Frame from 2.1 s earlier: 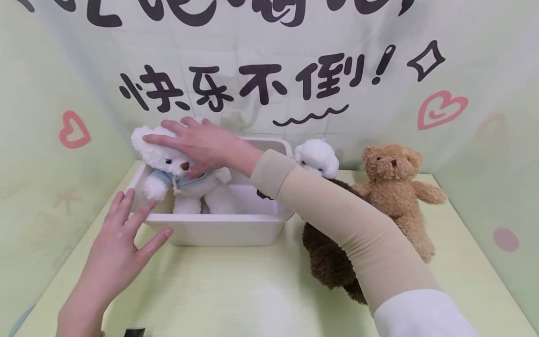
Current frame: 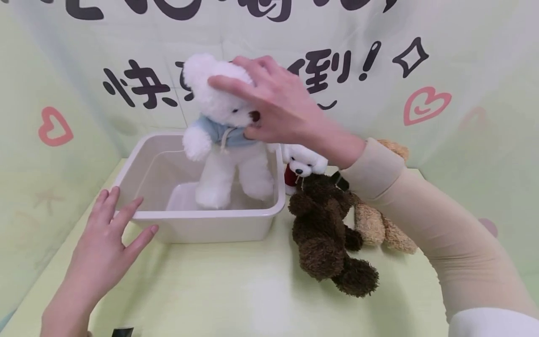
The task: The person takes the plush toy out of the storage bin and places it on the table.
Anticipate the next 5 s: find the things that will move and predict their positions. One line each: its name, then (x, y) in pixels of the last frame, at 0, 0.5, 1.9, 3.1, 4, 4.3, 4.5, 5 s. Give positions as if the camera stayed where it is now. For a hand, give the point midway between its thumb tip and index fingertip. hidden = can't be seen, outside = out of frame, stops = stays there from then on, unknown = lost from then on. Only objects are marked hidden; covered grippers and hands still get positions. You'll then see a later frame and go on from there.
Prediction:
white teddy bear in blue hoodie: (232, 136) (260, 106) (348, 108) (420, 185) (414, 231) (406, 240) (404, 239) (404, 236)
right hand: (221, 105) (268, 70) (366, 63) (410, 140) (400, 185) (391, 197) stops

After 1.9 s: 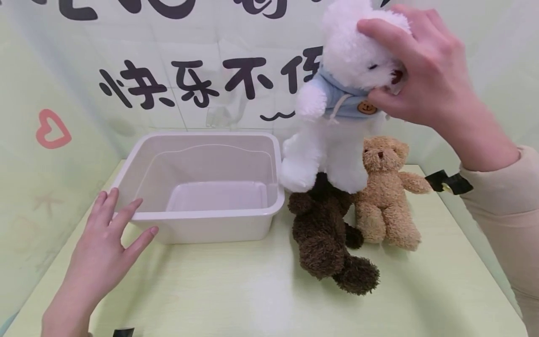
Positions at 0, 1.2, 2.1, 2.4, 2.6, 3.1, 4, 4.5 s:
white teddy bear in blue hoodie: (345, 105) (420, 182) (415, 228) (406, 238) (405, 237) (404, 233) (404, 237) (403, 243)
right hand: (363, 59) (409, 136) (400, 182) (391, 195) (389, 193) (390, 191) (391, 193) (393, 198)

